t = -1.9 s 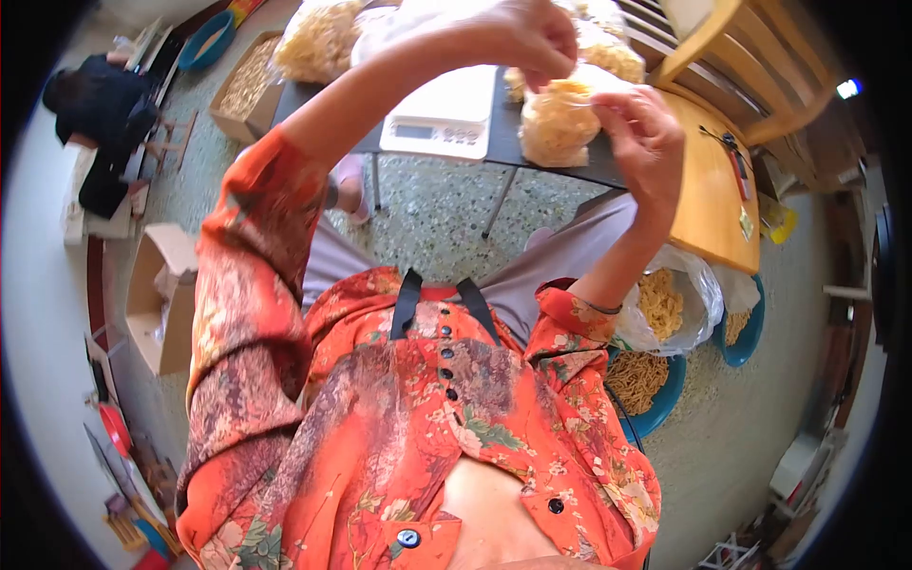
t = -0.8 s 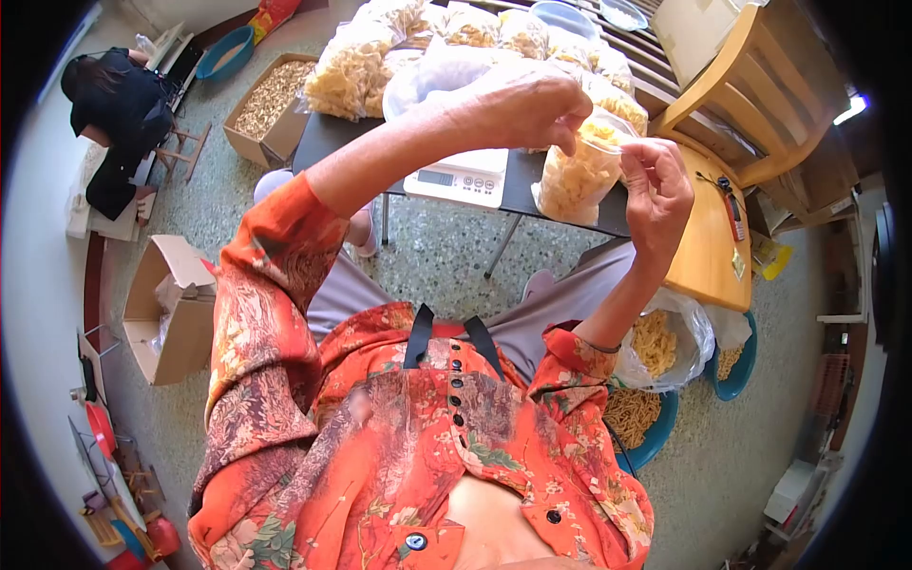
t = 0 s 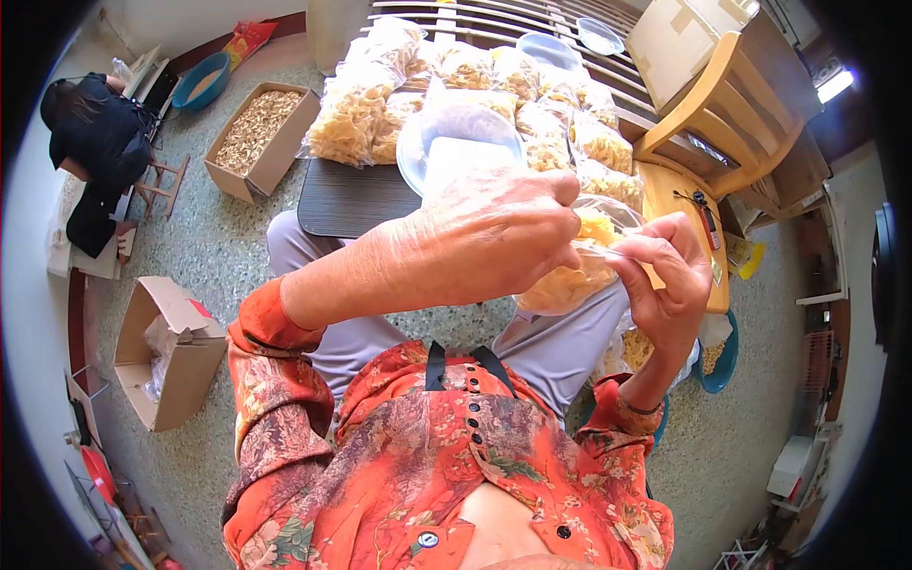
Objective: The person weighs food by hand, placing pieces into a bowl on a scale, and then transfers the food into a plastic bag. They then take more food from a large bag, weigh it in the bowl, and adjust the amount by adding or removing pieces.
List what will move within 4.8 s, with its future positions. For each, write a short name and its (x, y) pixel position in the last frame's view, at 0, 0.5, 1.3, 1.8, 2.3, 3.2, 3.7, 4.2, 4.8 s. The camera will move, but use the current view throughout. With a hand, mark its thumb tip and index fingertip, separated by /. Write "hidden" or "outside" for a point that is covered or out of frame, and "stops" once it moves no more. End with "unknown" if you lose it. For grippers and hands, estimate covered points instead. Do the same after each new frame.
small clear zip bag of yellow dried slices: (573, 264) (600, 170) (500, 20) (480, 29) (477, 34) (472, 31) (462, 37) (467, 37) (471, 43)
left hand: (573, 266)/(547, 248) (609, 95)/(597, 93) outside (458, 30)/(464, 25) (442, 54)/(435, 55) (485, 13)/outside (483, 20)/(486, 1) (498, 33)/(495, 11) (491, 20)/(487, 3)
right hand: (610, 263)/(627, 253) (651, 132)/(665, 117) (528, 7)/outside (491, 36)/(496, 31) (491, 72)/(487, 65) (499, 66)/(492, 59) (494, 65)/(486, 59) (495, 67)/(485, 57) (502, 77)/(500, 46)

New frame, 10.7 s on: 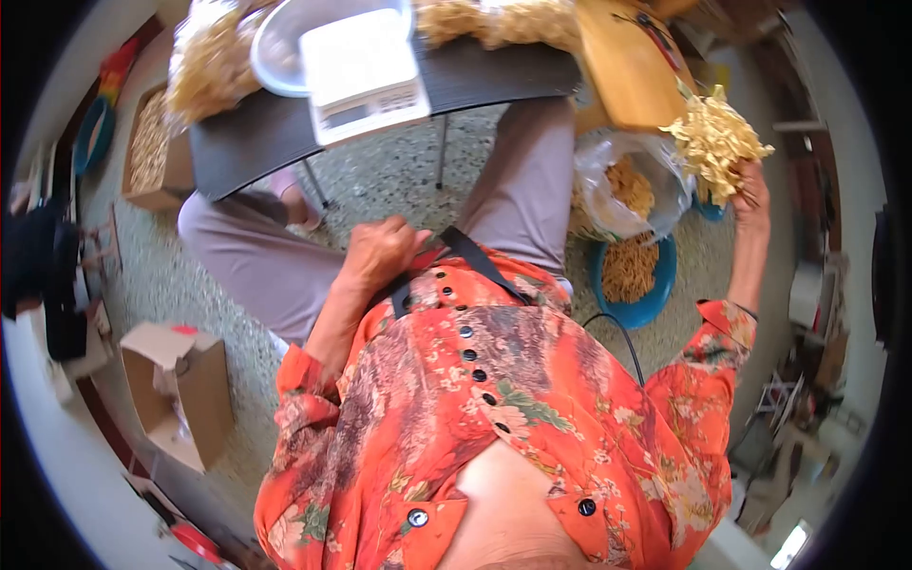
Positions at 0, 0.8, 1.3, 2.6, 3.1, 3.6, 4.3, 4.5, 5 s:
translucent round plastic bowl: (328, 38) (328, 38) (328, 38) (328, 38) (375, 13) (354, 10) (357, 15) (354, 14) (347, 12)
large handful of yellow dried slices: (715, 140) outside outside (342, 11) stops
left hand: (428, 237)/(404, 245) (360, 93)/(232, 50) (374, 54)/outside (401, 49)/outside (360, 19)/outside (315, 48)/(284, 14) (333, 42)/(325, 22) (310, 42)/(302, 27) (383, 189)/(341, 219)
right hand: (730, 151)/(726, 134) outside outside outside outside outside outside/(436, 1) outside outside

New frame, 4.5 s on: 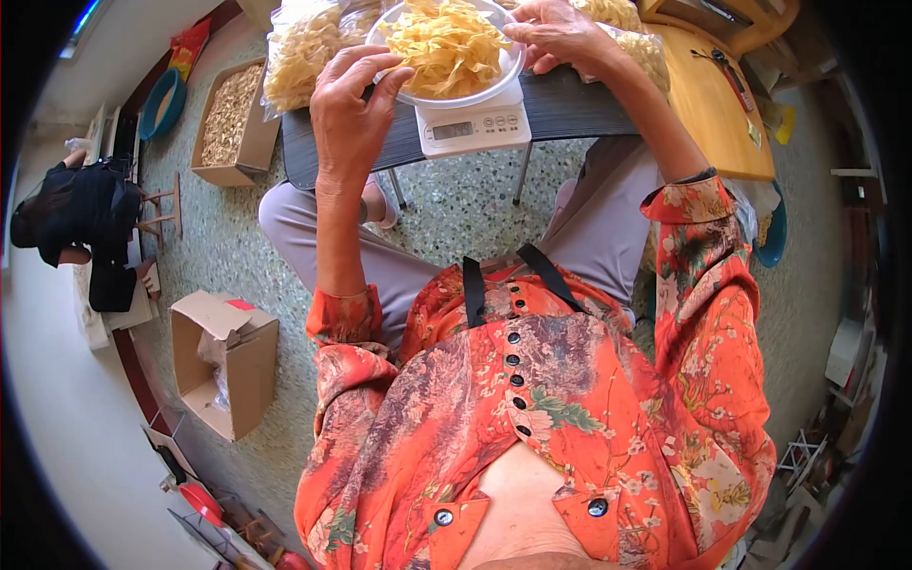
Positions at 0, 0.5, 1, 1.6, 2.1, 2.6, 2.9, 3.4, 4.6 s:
left hand: (404, 71)/(397, 55) (459, 210)/(419, 231) (469, 260)/(460, 246) (469, 255)/(458, 242) (464, 253)/(453, 239) (466, 252)/(455, 238) (468, 253)/(460, 233) (454, 256)/(447, 238) (451, 262)/(443, 247)
right hand: (508, 29)/(512, 40) (507, 30)/(507, 39) (607, 127)/(607, 115) (564, 188)/(560, 184) (531, 175)/(536, 174) (575, 99)/(582, 98) (715, 187)/(716, 190) (704, 221)/(705, 220) (724, 226)/(725, 224)

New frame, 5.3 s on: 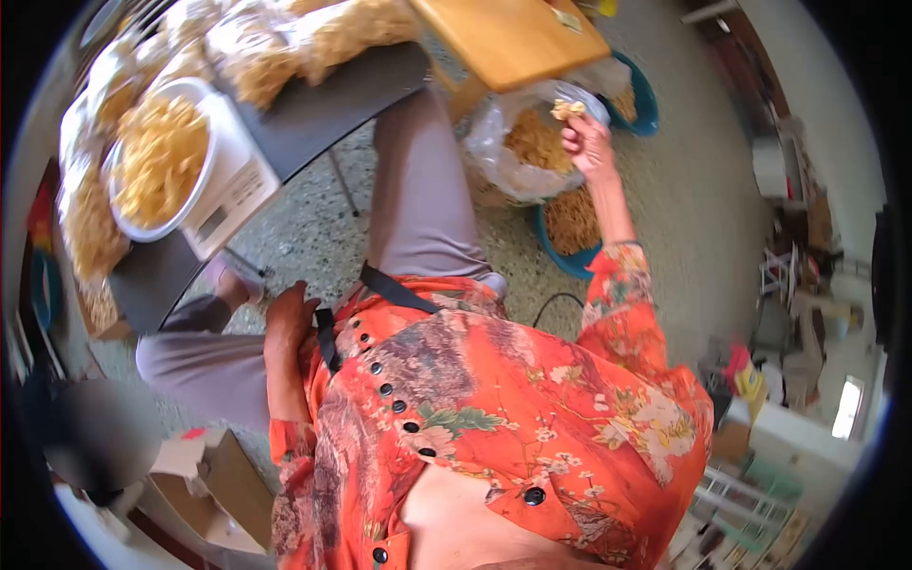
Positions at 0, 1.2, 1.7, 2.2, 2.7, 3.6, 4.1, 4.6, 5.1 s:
small pinch of yellow dried slices: (569, 110) (153, 108) (145, 102) (139, 102) (135, 122) hidden hidden hidden hidden
right hand: (568, 113)/(565, 107) (152, 106)/(156, 100) (144, 106)/(143, 92) (144, 101)/(142, 94) (139, 99)/(139, 95) (262, 49)/(276, 37) (540, 137)/(546, 129) (537, 167)/(538, 162) (548, 165)/(551, 165)

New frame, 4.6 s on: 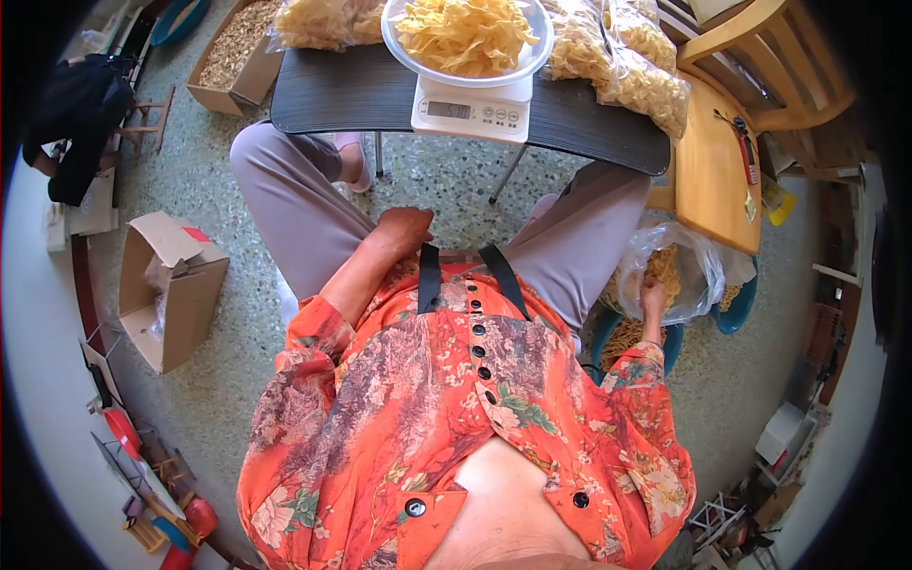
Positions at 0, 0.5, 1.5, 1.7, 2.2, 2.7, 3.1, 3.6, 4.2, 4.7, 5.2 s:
few thin yellow dried strips: hidden hidden (666, 290) (669, 290) (702, 276) (632, 79) (569, 8) (557, 2) outside outside hidden
right hand: (643, 285)/(646, 282) (651, 291)/(652, 293) (665, 287)/(666, 289) (671, 287)/(668, 290) (712, 272)/(706, 270) (651, 59)/(631, 59) outside/(561, 0) outside/(563, 14) outside outside (699, 160)/(700, 165)

